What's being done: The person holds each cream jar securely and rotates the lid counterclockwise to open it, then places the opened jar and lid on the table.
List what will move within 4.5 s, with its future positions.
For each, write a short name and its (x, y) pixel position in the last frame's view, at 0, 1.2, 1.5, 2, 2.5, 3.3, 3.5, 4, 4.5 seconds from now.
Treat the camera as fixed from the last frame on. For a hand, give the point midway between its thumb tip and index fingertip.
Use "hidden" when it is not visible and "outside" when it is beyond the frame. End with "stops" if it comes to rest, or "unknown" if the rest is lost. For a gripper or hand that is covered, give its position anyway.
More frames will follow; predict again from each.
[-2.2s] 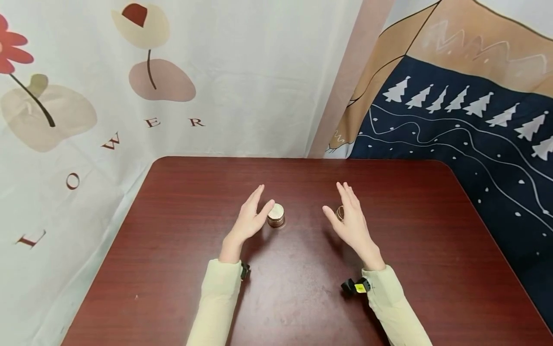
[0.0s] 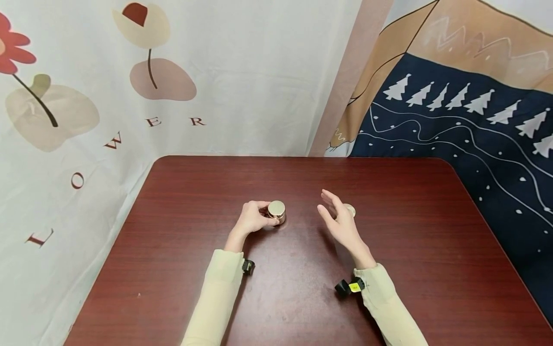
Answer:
gold cream jar with white inner cover: (276, 214) (291, 202) (297, 201) (310, 200) (328, 199) (331, 201) (330, 202) (327, 203) (324, 203)
gold jar lid with white lining: (276, 209) (291, 195) (297, 193) (311, 191) (331, 191) (334, 192) (333, 193) (330, 195) (326, 196)
left hand: (269, 215) (284, 202) (290, 202) (302, 201) (320, 202) (323, 201) (322, 203) (320, 205) (318, 207)
right hand: (314, 199) (313, 193) (316, 190) (322, 187) (332, 188) (325, 192) (324, 194) (320, 196) (317, 197)

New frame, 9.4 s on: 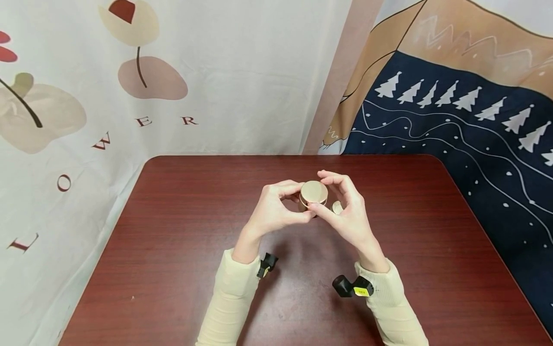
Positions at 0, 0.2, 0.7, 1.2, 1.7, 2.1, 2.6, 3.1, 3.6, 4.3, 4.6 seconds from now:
gold cream jar with white inner cover: (312, 200) (312, 200) (311, 200) (311, 200) (310, 200) (310, 200) (308, 202) (304, 201) (284, 201) (252, 203) (241, 205)
gold jar lid with white lining: (314, 192) (313, 192) (313, 192) (312, 192) (311, 192) (311, 193) (311, 192) (321, 187) (336, 188) (358, 193) (368, 196)
left hand: (305, 204) (305, 204) (304, 204) (304, 205) (303, 203) (303, 204) (302, 207) (296, 204) (277, 203) (244, 206) (234, 209)
right hand: (310, 193) (308, 194) (309, 194) (309, 189) (305, 194) (304, 194) (305, 192) (314, 189) (329, 189) (351, 194) (362, 197)

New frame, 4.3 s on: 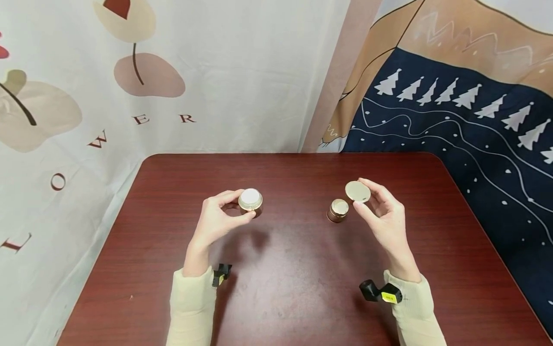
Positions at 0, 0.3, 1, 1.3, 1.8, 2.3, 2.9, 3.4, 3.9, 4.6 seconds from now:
gold cream jar with white inner cover: (251, 202) (240, 205) (227, 210) stops
gold jar lid with white lining: (358, 192) (368, 195) (384, 204) (390, 208) (398, 219) (403, 224) (402, 230) (398, 237) (393, 243) (390, 247)
left hand: (243, 205) (233, 208) (219, 211) (216, 213) stops
right hand: (350, 193) (361, 195) (378, 205) (385, 209) (396, 223) (397, 223) (396, 230) (389, 237) (383, 243) (381, 247)

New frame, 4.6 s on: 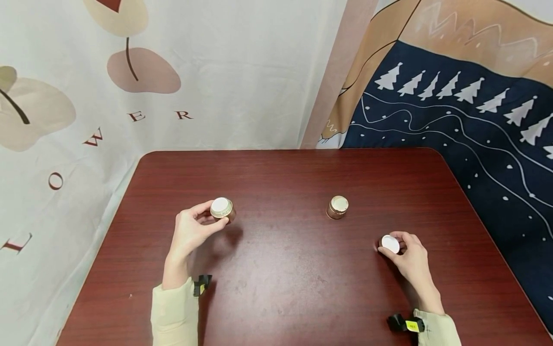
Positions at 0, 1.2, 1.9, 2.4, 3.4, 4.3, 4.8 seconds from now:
gold cream jar with white inner cover: (223, 210) (225, 215) (226, 220) (225, 225) stops
left hand: (214, 213) (217, 219) (217, 223) (215, 228) (213, 230) (279, 200) (312, 201)

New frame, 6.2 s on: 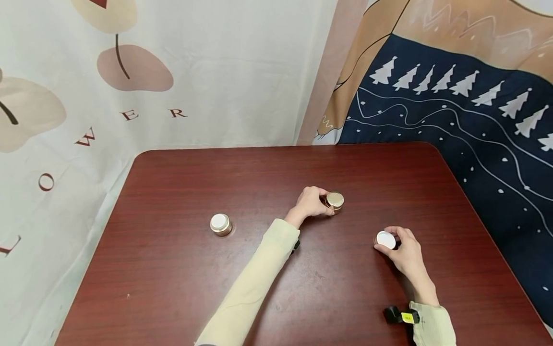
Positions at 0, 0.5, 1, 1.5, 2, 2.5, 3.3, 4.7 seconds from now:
gold cream jar with gold lid: (334, 203) (329, 191) (321, 180) (313, 175) (304, 173) (300, 174) (301, 178) (306, 185)
left hand: (326, 205) (321, 194) (314, 184) (307, 182) (298, 179) (293, 180) (294, 184) (297, 189)
right hand: (375, 240) (375, 240) (375, 239) (375, 240) (375, 240) (373, 239) (337, 197) (298, 183)

